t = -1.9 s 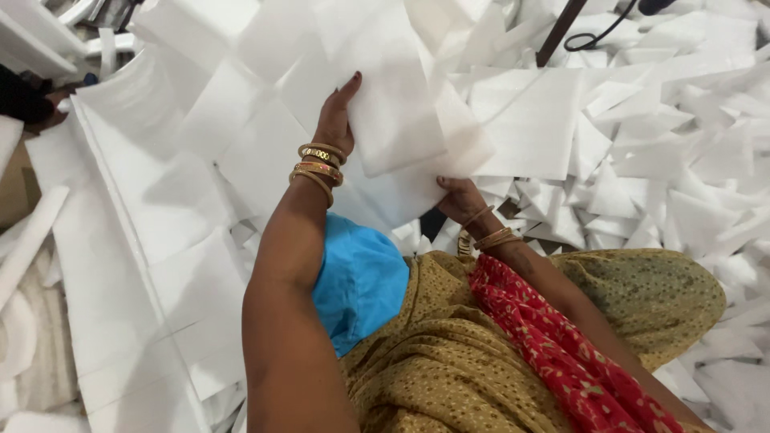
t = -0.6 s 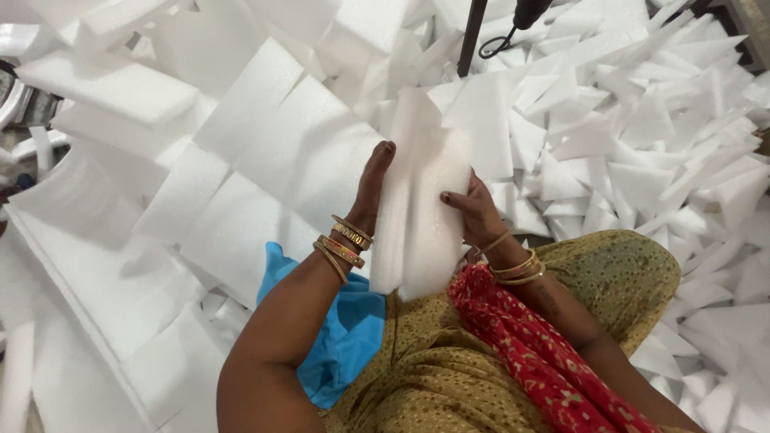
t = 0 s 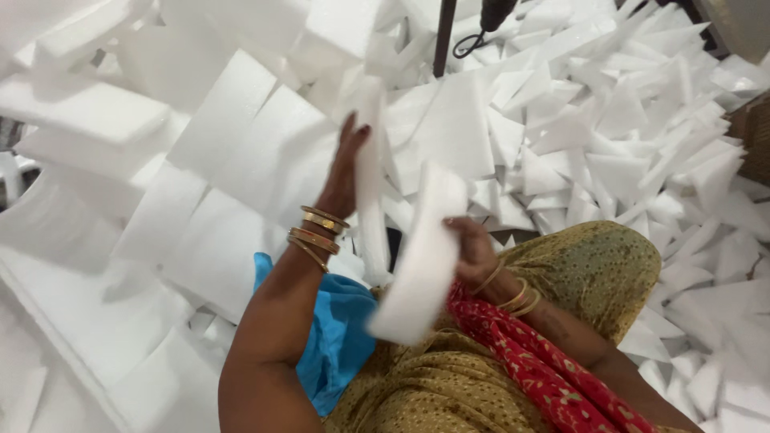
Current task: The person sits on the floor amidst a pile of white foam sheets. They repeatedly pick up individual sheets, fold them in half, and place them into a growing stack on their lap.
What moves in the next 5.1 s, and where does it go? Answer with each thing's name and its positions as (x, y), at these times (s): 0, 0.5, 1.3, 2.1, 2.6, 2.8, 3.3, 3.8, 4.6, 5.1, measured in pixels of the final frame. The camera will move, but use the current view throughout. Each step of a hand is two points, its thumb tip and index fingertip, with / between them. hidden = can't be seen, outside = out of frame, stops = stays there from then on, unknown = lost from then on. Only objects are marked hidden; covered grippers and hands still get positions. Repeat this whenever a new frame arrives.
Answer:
stack of white foam pieces: (397, 216) (348, 144) (348, 139) (465, 221) (467, 224) (467, 224) (467, 222) (466, 218) (507, 117) (500, 172)
left hand: (361, 127)/(352, 108) (334, 91)/(329, 72) (300, 98)/(326, 91) (443, 166)/(433, 123) (445, 159)/(423, 109) (444, 159)/(422, 110) (441, 148)/(429, 117) (442, 143)/(434, 114) (488, 44)/(483, 25) (464, 82)/(487, 83)
right hand: (443, 219)/(431, 209) (411, 274)/(380, 258) (462, 231)/(453, 223) (489, 168)/(499, 136) (487, 178)/(504, 133) (484, 180)/(503, 133) (482, 178)/(502, 131) (482, 174)/(500, 131) (524, 62)/(509, 53) (520, 113)/(526, 83)

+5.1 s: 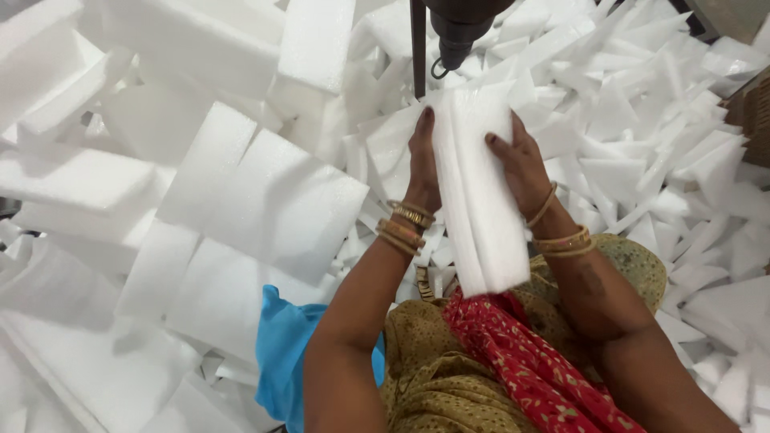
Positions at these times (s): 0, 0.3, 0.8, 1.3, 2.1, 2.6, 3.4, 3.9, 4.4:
stack of white foam pieces: (479, 192) (469, 211) (449, 231) (440, 185) (499, 246) (455, 269) (449, 246) (449, 146) (445, 205)
left hand: (429, 111)/(454, 106) (416, 137)/(411, 124) (407, 158)/(395, 145) (355, 169)/(363, 181) (391, 193)/(393, 180) (458, 235)/(420, 167) (443, 214)/(408, 157) (431, 101)/(406, 65) (431, 174)/(386, 125)
right hand: (488, 135)/(491, 102) (472, 161)/(489, 118) (447, 185)/(458, 137) (553, 179)/(513, 155) (584, 176)/(546, 182) (505, 192)/(466, 176) (480, 168)/(452, 156) (475, 56)/(452, 53) (459, 125)/(433, 117)

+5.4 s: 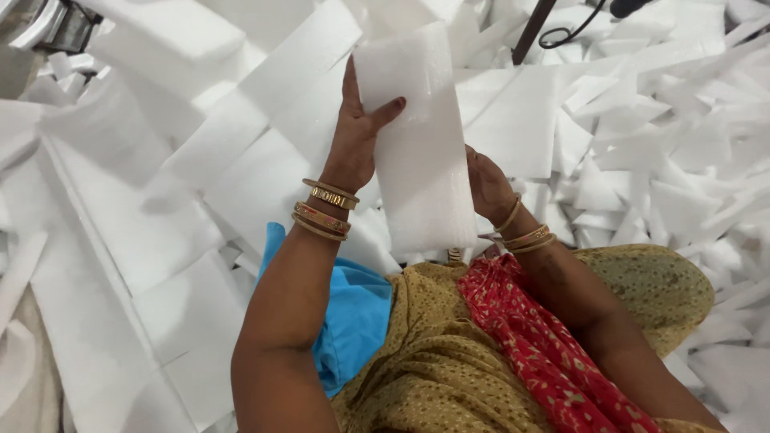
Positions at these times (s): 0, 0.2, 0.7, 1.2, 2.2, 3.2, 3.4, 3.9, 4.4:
stack of white foam pieces: (416, 142) (416, 179) (416, 119) (383, 85) (293, 72) (275, 69) (279, 65) (296, 53) (272, 37)
rectangular white foam piece: hidden hidden hidden hidden hidden hidden (323, 225) (335, 219) (459, 205)
left hand: (404, 107)/(366, 48) (424, 141)/(403, 70) (379, 103)/(338, 49) (312, 65)/(287, 47) (228, 48)/(206, 68) (199, 59)/(178, 61) (201, 58)/(183, 59) (220, 58)/(203, 61) (178, 58)/(186, 70)
right hand: (473, 155)/(440, 144) (477, 157)/(462, 116) (466, 150)/(480, 107) (434, 142)/(434, 134) (357, 184)/(356, 167) (345, 196)/(344, 189) (340, 246)/(360, 238) (352, 228)/(360, 219) (489, 215)/(494, 198)

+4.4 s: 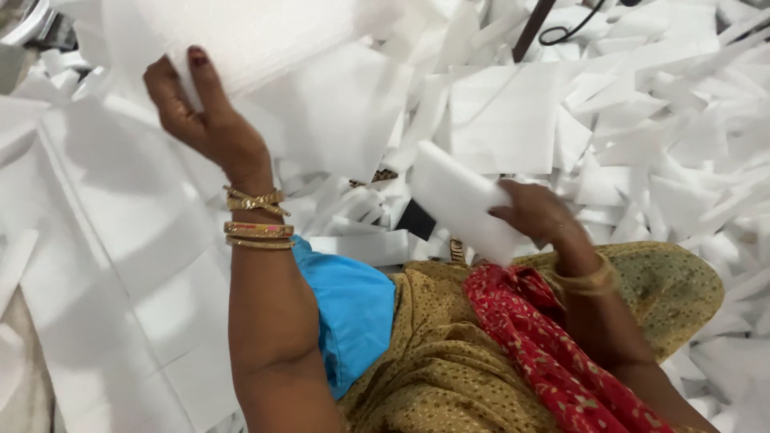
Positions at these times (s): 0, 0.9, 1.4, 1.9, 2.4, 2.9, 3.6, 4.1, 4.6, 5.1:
stack of white foam pieces: (283, 34) (512, 247) (528, 269) (533, 267) (540, 263) (541, 257) (544, 182) (543, 126) (523, 186) (503, 206)
rectangular white foam piece: (463, 202) (584, 225) (600, 254) (593, 257) (595, 253) (594, 246) (584, 174) (590, 141) hidden hidden
left hand: (193, 54)/(199, 67) (465, 147)/(463, 161) (491, 177)/(493, 166) (506, 191)/(509, 160) (518, 183)/(514, 159) (526, 167)/(521, 155) (536, 97)/(535, 88) (534, 36)/(533, 28) (520, 104)/(517, 95) (494, 126)/(489, 114)
right hand: (493, 211)/(498, 194) (559, 247)/(539, 231) (589, 270)/(565, 255) (588, 216)/(569, 204) (579, 210)/(558, 202) (583, 205)/(561, 198) (586, 135)/(559, 136) (595, 68)/(564, 71) (563, 138)/(560, 107) (536, 162)/(530, 123)

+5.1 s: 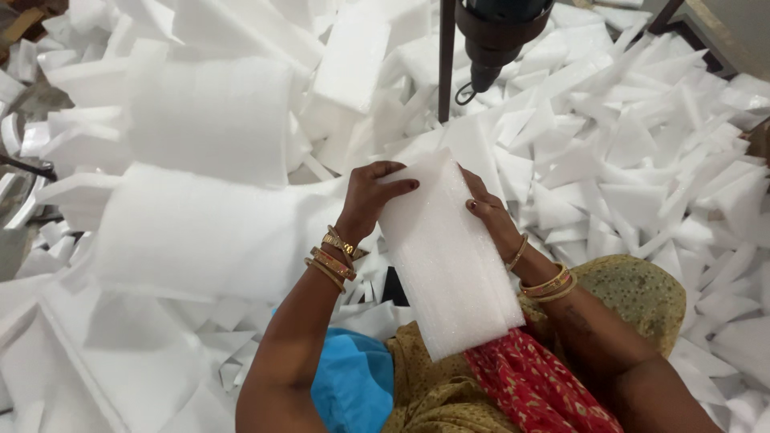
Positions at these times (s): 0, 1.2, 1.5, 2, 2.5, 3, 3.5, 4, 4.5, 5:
stack of white foam pieces: (450, 253) (449, 290) (449, 297) (444, 280) (476, 222) (489, 165) (477, 238) (475, 271) (476, 264) (474, 277)
left hand: (416, 185)/(411, 173) (416, 227)/(405, 189) (442, 235)/(432, 189) (443, 212)/(436, 185) (463, 155)/(463, 133) (461, 82)/(457, 70) (452, 148)/(442, 146) (452, 166)/(448, 173) (438, 234)/(428, 210) (444, 222)/(426, 188)
right hand: (465, 206)/(452, 169) (511, 225)/(489, 206) (501, 239)/(481, 218) (488, 238)/(478, 213) (510, 175)/(498, 150) (517, 98)/(508, 80) (496, 175)/(492, 162) (489, 208)/(487, 197) (498, 204)/(493, 194) (483, 218)/(480, 207)

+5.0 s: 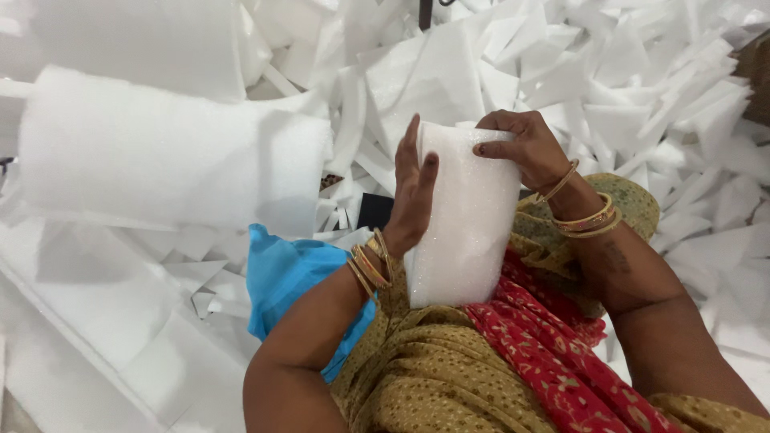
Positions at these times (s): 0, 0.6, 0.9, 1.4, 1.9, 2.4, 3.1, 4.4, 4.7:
stack of white foam pieces: (463, 216) (482, 177) (495, 116) hidden hidden hidden hidden hidden hidden
large white foam sheet: (174, 154) (174, 154) (174, 154) (174, 154) (174, 154) (156, 154) (34, 186) (239, 121) (256, 120)
blue cloth: (301, 289) (301, 289) (301, 289) (301, 289) (301, 289) (301, 289) (301, 289) (263, 332) (257, 336)
left hand: (434, 155)/(415, 117) (430, 145)/(413, 148) (403, 192)/(412, 182) (55, 169)/(78, 143) (150, 225)/(156, 217) (190, 171)/(197, 161) (11, 166)/(6, 132) (362, 298)/(325, 296) (362, 316)/(357, 316)
right hand: (477, 153)/(474, 140) (551, 126)/(553, 109) (563, 79)/(556, 69) (463, 85)/(455, 94) (443, 135)/(438, 133) (440, 139)/(435, 136) (413, 136)/(417, 86) (406, 63)/(427, 64) (392, 56)/(401, 43)

